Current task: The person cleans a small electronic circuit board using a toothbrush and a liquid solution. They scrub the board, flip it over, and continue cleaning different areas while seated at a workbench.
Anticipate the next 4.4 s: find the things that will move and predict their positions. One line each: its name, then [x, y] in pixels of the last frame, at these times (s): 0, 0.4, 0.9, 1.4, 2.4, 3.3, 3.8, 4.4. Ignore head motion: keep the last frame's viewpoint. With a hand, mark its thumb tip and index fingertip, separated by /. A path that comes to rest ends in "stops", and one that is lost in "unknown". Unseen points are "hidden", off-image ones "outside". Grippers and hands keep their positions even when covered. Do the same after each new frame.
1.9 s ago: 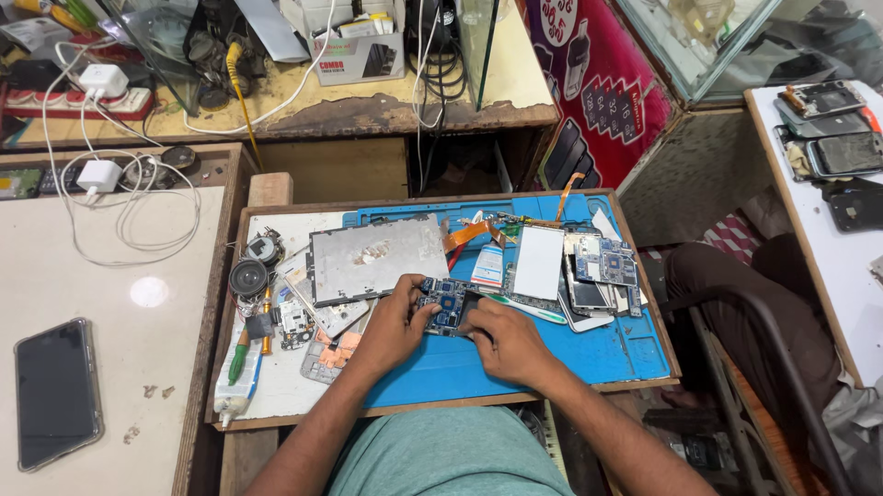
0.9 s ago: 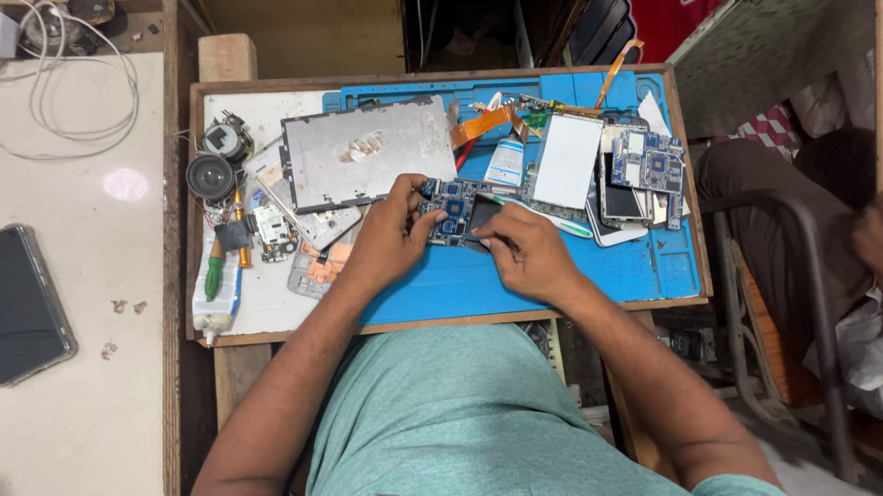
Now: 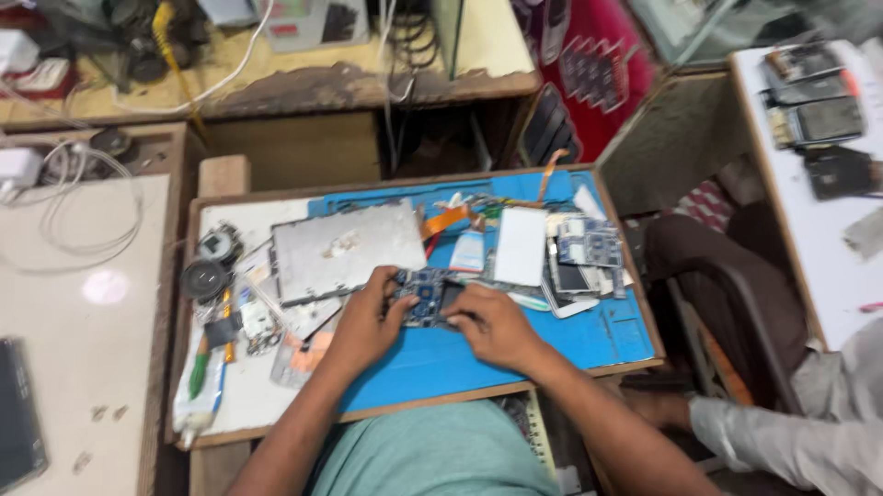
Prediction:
small blue circuit board: [425, 298] [418, 298] [419, 299] [407, 290] [400, 300] [408, 301] [422, 294] [425, 295]
left hand: [414, 299]/[399, 275] [406, 306]/[391, 281] [410, 305]/[395, 283] [394, 303]/[381, 282] [379, 306]/[370, 289] [390, 307]/[378, 287] [408, 303]/[396, 281] [417, 302]/[405, 281]

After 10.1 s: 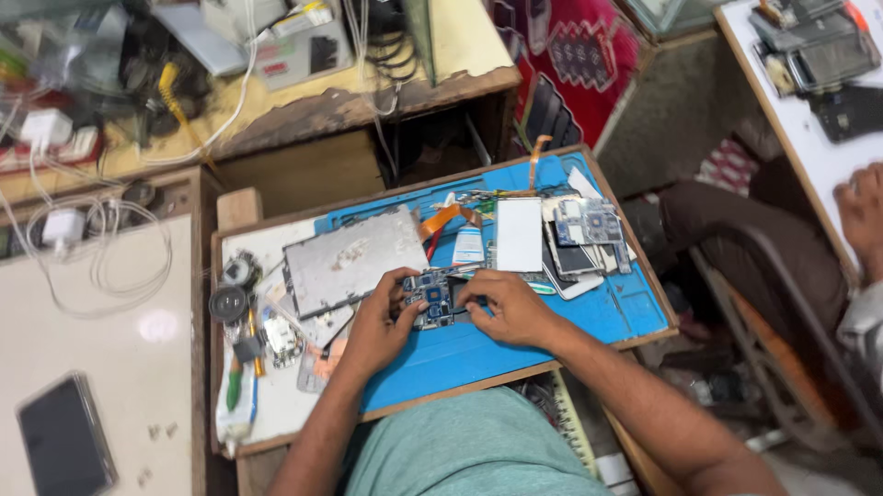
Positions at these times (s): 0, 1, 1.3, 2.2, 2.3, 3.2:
left hand: [421, 303]/[413, 272] [418, 303]/[405, 276] [421, 314]/[407, 286] [416, 316]/[408, 288] [418, 314]/[410, 286] [427, 321]/[406, 282]

